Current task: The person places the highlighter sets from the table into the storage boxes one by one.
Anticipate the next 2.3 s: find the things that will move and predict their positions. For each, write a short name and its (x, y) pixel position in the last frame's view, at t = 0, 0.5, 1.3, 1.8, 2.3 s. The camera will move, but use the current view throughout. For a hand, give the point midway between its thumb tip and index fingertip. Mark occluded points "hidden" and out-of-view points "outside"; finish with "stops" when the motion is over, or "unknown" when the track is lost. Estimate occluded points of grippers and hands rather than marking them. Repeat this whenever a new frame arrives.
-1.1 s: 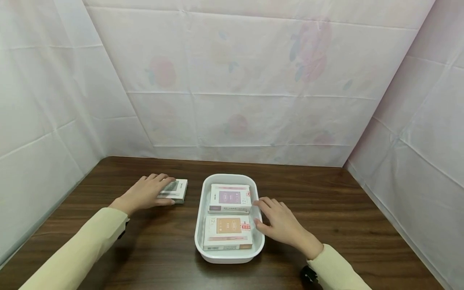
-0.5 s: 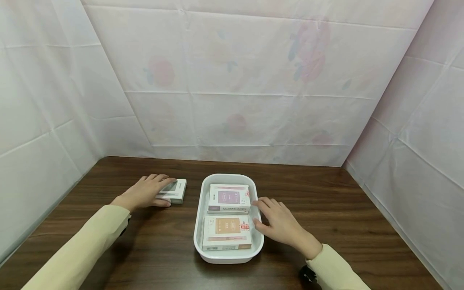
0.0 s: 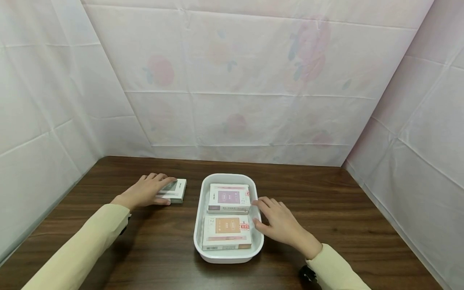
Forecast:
white highlighter set box with gray-green panel: (170, 189) (168, 189) (167, 188) (173, 187) (183, 187)
left hand: (166, 191) (165, 191) (165, 192) (170, 191) (182, 191)

